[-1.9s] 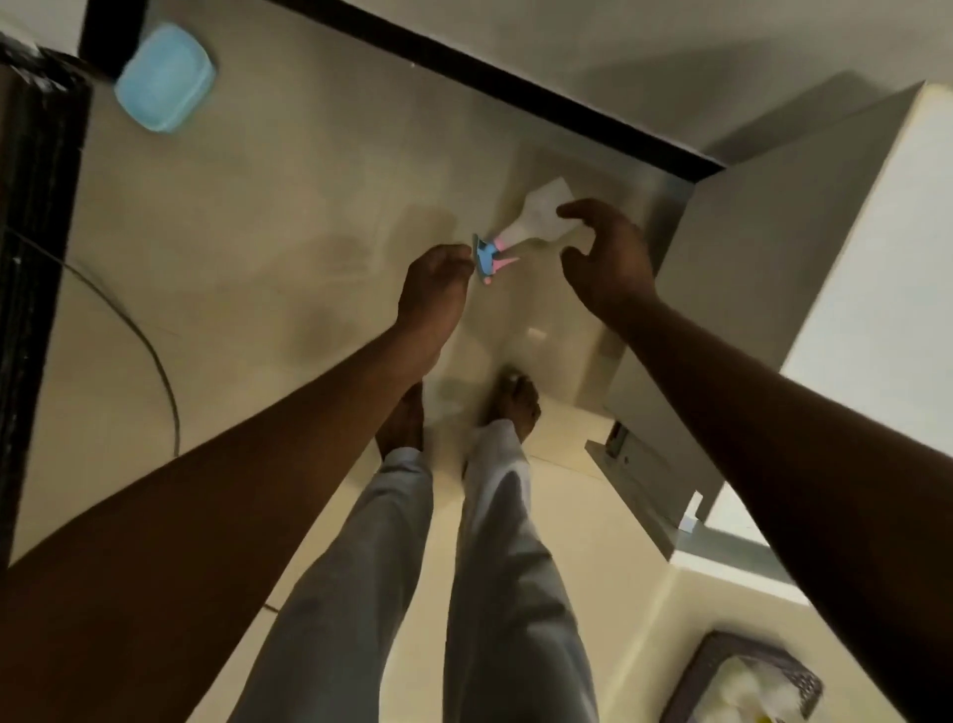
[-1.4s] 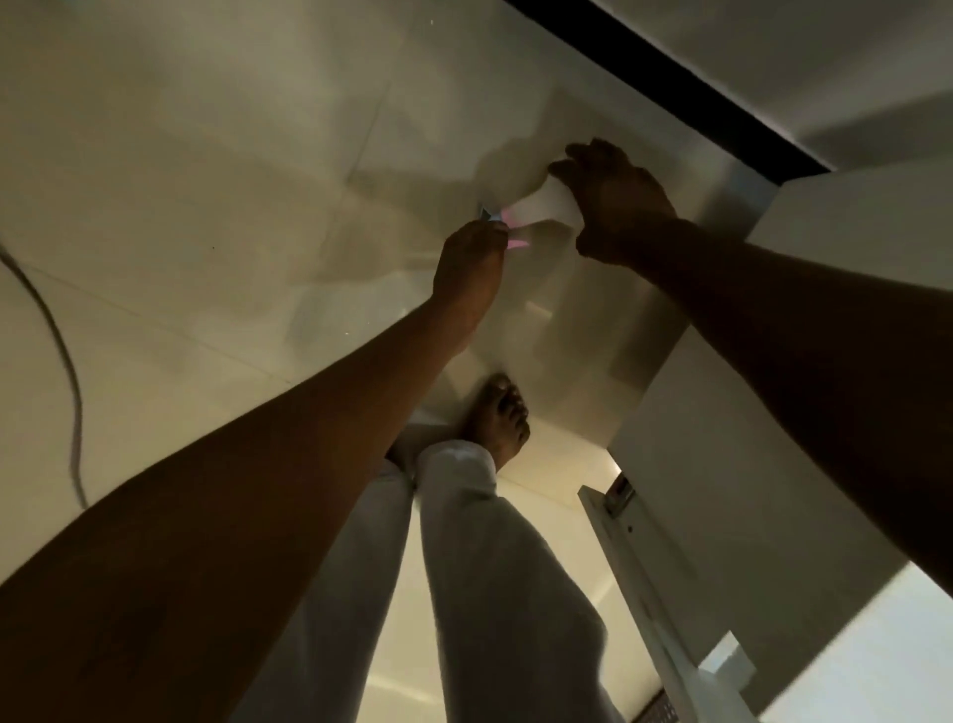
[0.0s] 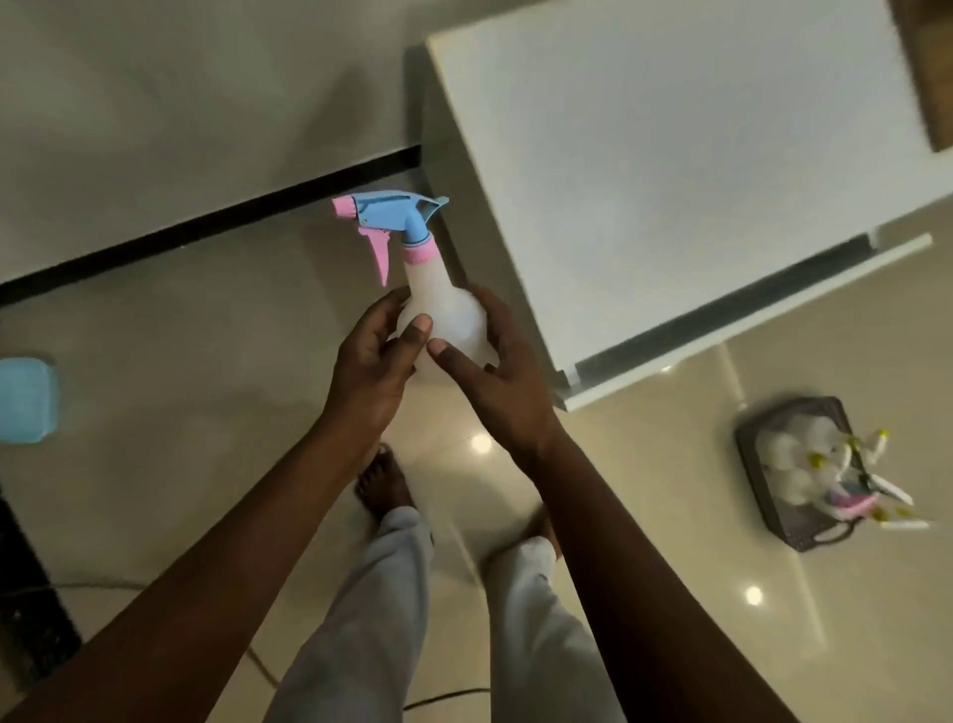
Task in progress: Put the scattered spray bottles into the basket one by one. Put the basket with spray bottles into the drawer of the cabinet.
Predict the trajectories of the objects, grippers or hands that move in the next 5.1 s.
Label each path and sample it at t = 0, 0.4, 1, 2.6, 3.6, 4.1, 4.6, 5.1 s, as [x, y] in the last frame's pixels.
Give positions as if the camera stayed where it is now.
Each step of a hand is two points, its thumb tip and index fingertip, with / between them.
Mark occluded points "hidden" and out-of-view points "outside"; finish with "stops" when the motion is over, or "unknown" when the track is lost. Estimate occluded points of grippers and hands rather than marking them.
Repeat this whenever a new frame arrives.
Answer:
spray bottle with blue head and pink trigger: [432, 286] [732, 368] outside [836, 544] [822, 530] [822, 530] [820, 532] [882, 564]
gray perforated plastic basket: [804, 473] [804, 473] [804, 473] [804, 473] [804, 473] [804, 473] [799, 467] [846, 485]
left hand: [427, 317]/[419, 290] [737, 395]/[702, 347] outside [843, 538]/[826, 537] [785, 506]/[791, 508] [806, 419]/[801, 404] [799, 430]/[795, 420] [848, 439]/[845, 428]
right hand: [432, 338]/[473, 286] [716, 418]/[757, 384] outside [825, 549]/[845, 532] [838, 569]/[853, 545] [858, 546]/[847, 541] [842, 540]/[840, 534] [912, 570]/[907, 560]

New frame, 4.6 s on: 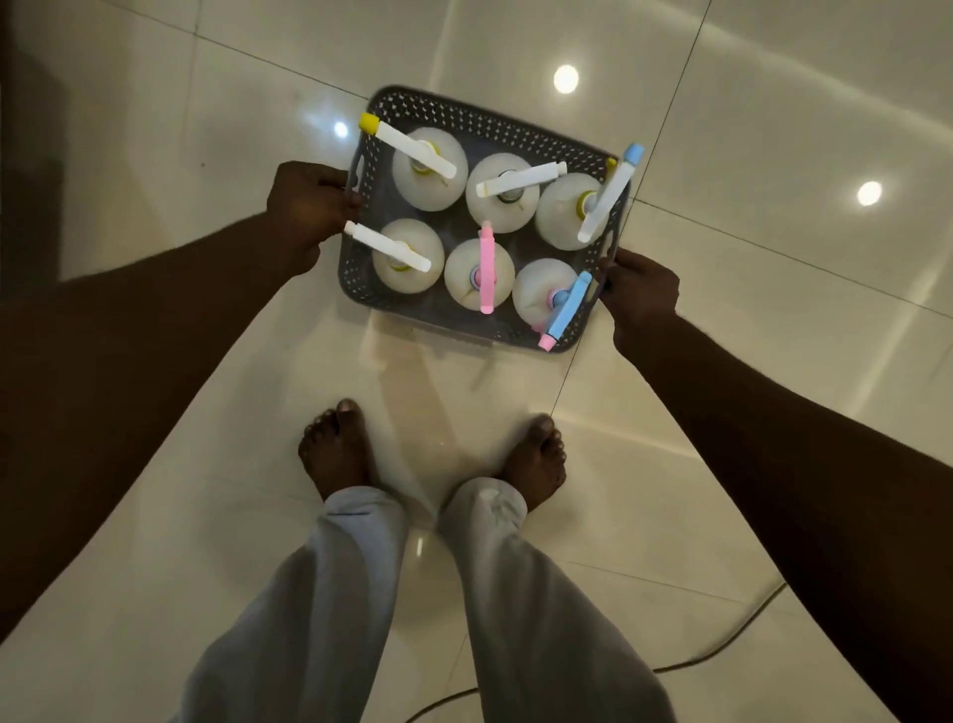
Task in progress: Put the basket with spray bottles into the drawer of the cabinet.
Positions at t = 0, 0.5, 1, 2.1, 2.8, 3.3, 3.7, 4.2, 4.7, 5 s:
spray bottle with blue head and pink trigger: [552, 298] [557, 341] [259, 388] hidden hidden hidden hidden hidden hidden hidden
gray perforated plastic basket: [482, 221] [447, 241] outside hidden outside outside stops
left hand: [357, 213]/[357, 195] [258, 238]/[264, 207] outside unknown
right hand: [600, 271]/[603, 258] [626, 289]/[623, 269] [457, 50]/outside unknown

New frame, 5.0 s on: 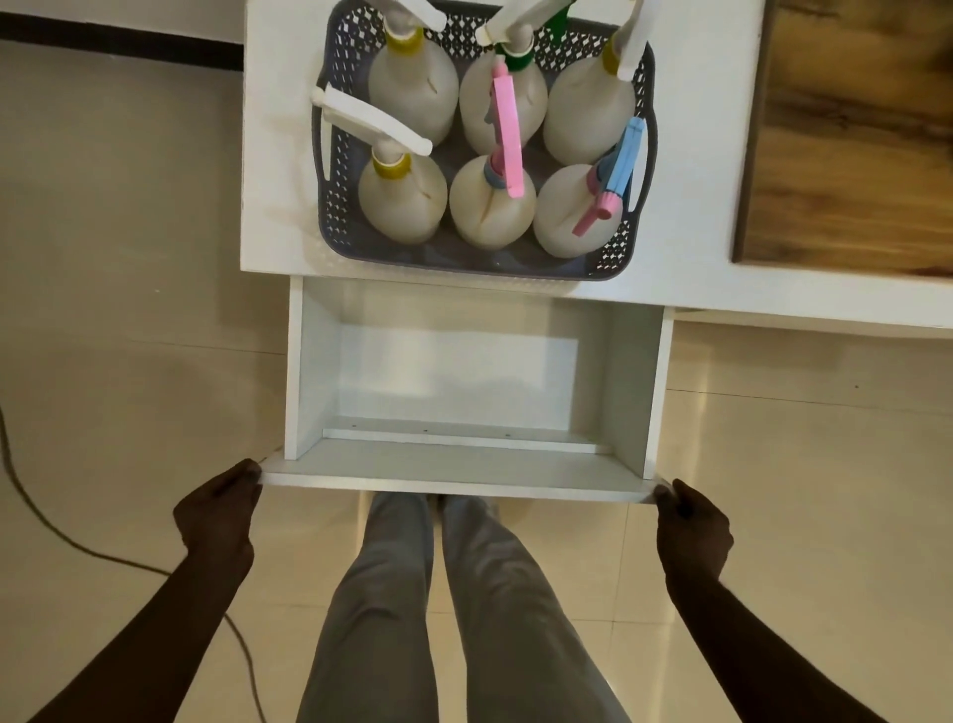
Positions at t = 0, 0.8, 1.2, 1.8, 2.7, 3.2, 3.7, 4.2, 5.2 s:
spray bottle with blue head and pink trigger: [588, 201] [588, 201] [587, 202] [577, 332] [545, 464] [533, 433] [526, 423] stops
gray perforated plastic basket: [484, 145] [484, 145] [484, 148] [467, 257] [465, 409] [466, 387] [463, 383] stops
white cabinet drawer: [471, 392] [472, 412] stops
left hand: [261, 472]/[249, 465] [227, 183]/[220, 163] [323, 139]/[333, 130] [286, 239]/[297, 217] [340, 416]/[346, 395] [367, 392]/[367, 380] [371, 385]/[372, 378] [371, 387]/[375, 379] [262, 512]/[254, 503]
right hand: [662, 490]/[674, 485] [683, 232]/[682, 223] [647, 167]/[639, 157] [643, 289]/[635, 270] [591, 423]/[586, 407] [567, 400]/[568, 388] [560, 390]/[563, 380] [557, 387]/[561, 377] [655, 524]/[666, 520]

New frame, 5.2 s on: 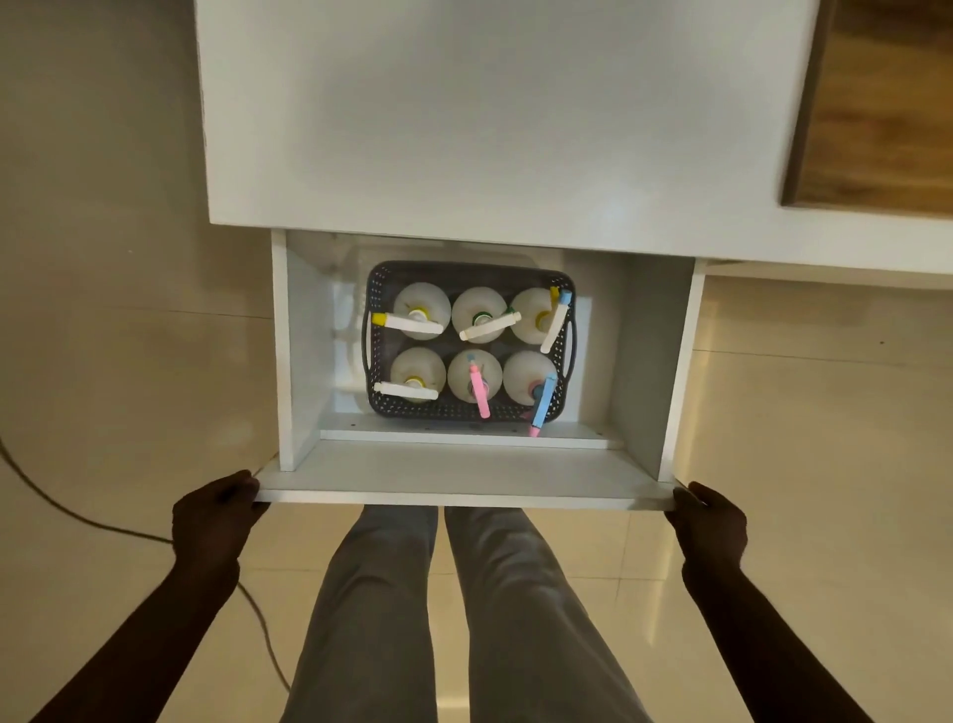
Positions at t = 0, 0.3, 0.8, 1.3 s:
spray bottle with blue head and pink trigger: [533, 385] [537, 371] [542, 290] hidden
gray perforated plastic basket: [469, 343] [470, 327] [472, 278] hidden
white cabinet drawer: [476, 376] [477, 366] [480, 325] [487, 268]
left hand: [259, 489]/[249, 479] [259, 466]/[247, 454] [252, 368]/[241, 361] [208, 233]/[218, 245]
right hand: [675, 493]/[685, 489] [685, 490]/[693, 484] [694, 392]/[706, 398] [730, 277]/[733, 288]

